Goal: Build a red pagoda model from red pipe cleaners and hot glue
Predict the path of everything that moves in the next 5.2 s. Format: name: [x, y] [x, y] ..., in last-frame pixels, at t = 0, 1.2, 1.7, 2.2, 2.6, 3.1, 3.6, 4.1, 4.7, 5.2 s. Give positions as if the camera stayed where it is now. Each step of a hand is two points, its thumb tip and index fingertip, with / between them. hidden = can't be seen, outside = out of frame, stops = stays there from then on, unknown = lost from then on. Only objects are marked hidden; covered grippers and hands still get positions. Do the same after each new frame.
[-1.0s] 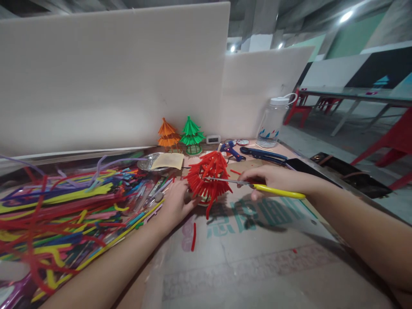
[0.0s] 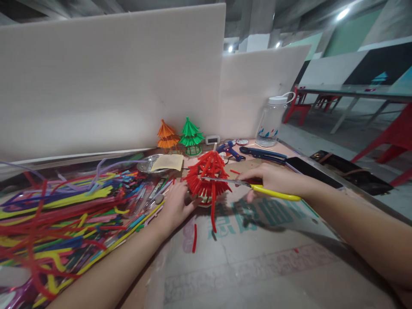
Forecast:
red and yellow scissors: [247, 185] [239, 175] [243, 176] stops
left hand: [199, 198]/[196, 189] [174, 173]/[175, 174] [191, 148]/[187, 155] [201, 163]/[197, 163] [200, 162]/[201, 165] [198, 159]/[199, 164] [191, 157]/[191, 163] [195, 168]/[201, 164] [196, 171]/[201, 168] [194, 165]/[199, 162]
right hand: [246, 197]/[238, 191] [243, 182]/[239, 172] [218, 141]/[210, 143] [207, 150]/[195, 148] [210, 153]/[203, 153] [209, 156]/[206, 159] [209, 152]/[207, 157] [211, 157]/[209, 158] [214, 162]/[207, 163] [215, 162]/[212, 160]

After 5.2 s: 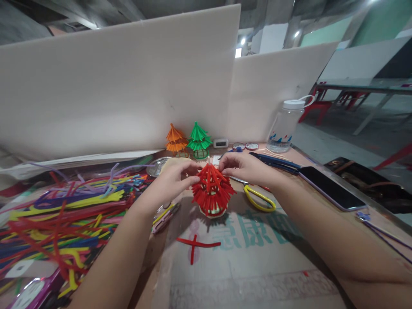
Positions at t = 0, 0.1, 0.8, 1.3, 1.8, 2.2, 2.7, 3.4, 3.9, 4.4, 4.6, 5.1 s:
red pipe cleaner pagoda: [212, 191] [212, 189] [209, 194] [211, 177] [214, 174] stops
long red pipe cleaner piece: [200, 244] [200, 244] [200, 244] [204, 244] [206, 202] [217, 182] [225, 160] [223, 152] [224, 151] [222, 154] [223, 149] [238, 136]
short red pipe cleaner piece: [193, 250] [193, 250] [193, 250] [194, 253] [193, 218] stops
left hand: [201, 177]/[206, 173] [198, 173]/[202, 169] [180, 186]/[183, 190] [192, 252]/[199, 240] [199, 203]/[203, 208] [212, 189]/[212, 192] [218, 161]/[221, 160] [205, 156]/[207, 156] [205, 153]/[202, 159] [211, 155]/[208, 160] [205, 152]/[203, 157] [214, 150]/[218, 143]
right hand: [222, 173]/[220, 172] [224, 175]/[221, 173] [217, 174]/[211, 173] [221, 169]/[216, 171] [225, 167]/[223, 166] [226, 180]/[226, 183] [239, 158]/[229, 159] [243, 149]/[233, 153] [243, 150]/[235, 151] [232, 156]/[225, 158] [239, 153]/[230, 153] [244, 142]/[237, 148]

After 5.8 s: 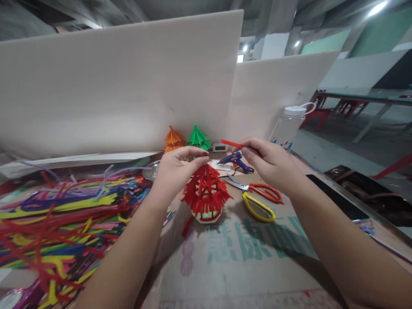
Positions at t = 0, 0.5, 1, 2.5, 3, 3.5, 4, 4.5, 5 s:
long red pipe cleaner piece: [233, 144] [231, 145] [230, 147] [223, 152] [218, 166] [212, 164] [211, 162] stops
left hand: [209, 158]/[206, 156] [206, 156]/[206, 156] [203, 153]/[204, 153] [201, 157]/[201, 155] [212, 164]/[213, 162] [191, 146]/[194, 156] [207, 161]/[204, 160] [190, 146]/[190, 151] [184, 143]/[186, 148]
right hand: [241, 149]/[234, 153] [240, 150]/[232, 153] [241, 150]/[232, 153] [231, 158]/[229, 161] [223, 171]/[221, 170] [231, 166]/[228, 168] [227, 169]/[223, 170] [232, 165]/[218, 163] [237, 163]/[230, 168]

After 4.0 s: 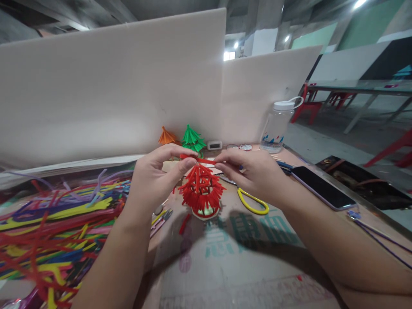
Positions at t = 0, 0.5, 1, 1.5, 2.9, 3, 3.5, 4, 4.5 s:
long red pipe cleaner piece: [201, 160] [198, 157] [198, 159] [198, 159] [166, 182] [167, 148] [187, 159] stops
left hand: [196, 159]/[194, 158] [178, 146]/[180, 150] [172, 143]/[175, 148] [170, 142]/[174, 147] [182, 142]/[182, 147] [185, 146]/[186, 148] [200, 159]/[201, 162] stops
right hand: [217, 165]/[214, 167] [221, 162]/[207, 161] [226, 159]/[220, 165] [224, 162]/[219, 164] [229, 153]/[226, 152] [238, 146]/[236, 146] [210, 174]/[206, 175] [203, 178]/[200, 182] [208, 167]/[211, 171]

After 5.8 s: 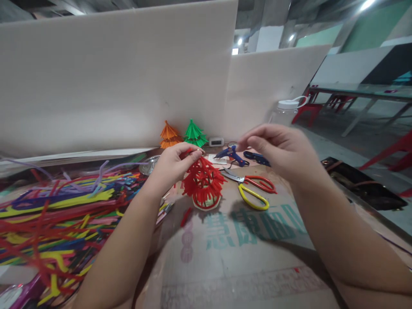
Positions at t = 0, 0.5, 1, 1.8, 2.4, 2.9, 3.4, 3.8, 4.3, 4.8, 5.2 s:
red pipe cleaner pagoda: [203, 183] [204, 185] [202, 185] [201, 186] [201, 193] [201, 192] [202, 184] [204, 182] stops
long red pipe cleaner piece: hidden hidden hidden hidden [176, 146] [176, 146] [170, 148] [165, 150] [159, 152] [167, 159] [171, 163]
blue hot glue gun: [230, 154] [230, 154] [229, 155] [252, 127] [267, 111] [255, 115] [255, 118] [266, 117] stops
left hand: [204, 152]/[203, 156] [206, 153]/[204, 158] [204, 150]/[201, 156] [205, 152]/[202, 157] [194, 142]/[190, 152] [195, 143]/[191, 153] [203, 149]/[201, 156] [201, 162]/[200, 150] [179, 150]/[173, 153] [186, 160]/[188, 161] [191, 165]/[183, 169]
right hand: [243, 139]/[239, 146] [242, 147]/[242, 144] [233, 162]/[232, 154] [242, 135]/[246, 135] [259, 124]/[265, 117] [252, 126]/[258, 122] [249, 127]/[254, 125] stops

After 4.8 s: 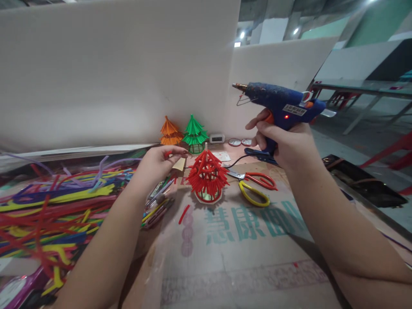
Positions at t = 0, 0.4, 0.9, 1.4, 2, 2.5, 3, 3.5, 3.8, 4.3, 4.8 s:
red pipe cleaner pagoda: [207, 177] [207, 177] [207, 177] [207, 177] [208, 176] [204, 184] [204, 189] [203, 191] [202, 190] [201, 188] [202, 182]
long red pipe cleaner piece: [167, 154] [172, 158] [163, 152] [169, 154] [190, 145] [181, 145] [177, 143] [176, 142] [177, 143] [178, 144] [181, 146]
blue hot glue gun: [279, 104] [278, 104] [276, 106] [245, 126] [260, 115] [259, 117] [255, 120] [254, 120] [254, 120] [253, 120] [251, 123]
left hand: [187, 155]/[189, 156] [192, 161]/[184, 164] [191, 154]/[190, 152] [190, 155]/[184, 160] [208, 140]/[206, 147] [205, 141]/[201, 148] [203, 140]/[199, 149] [203, 140]/[197, 148] [203, 140]/[199, 149] [204, 141]/[202, 150] [206, 143]/[204, 152]
right hand: [253, 122]/[258, 122] [253, 123]/[257, 121] [251, 126]/[255, 123] [229, 137]/[231, 140] [242, 127]/[245, 130] [240, 130]/[242, 132] [238, 133]/[241, 135] [237, 135]/[239, 136] [237, 134]/[239, 136] [235, 135]/[239, 137] [233, 135]/[237, 139]

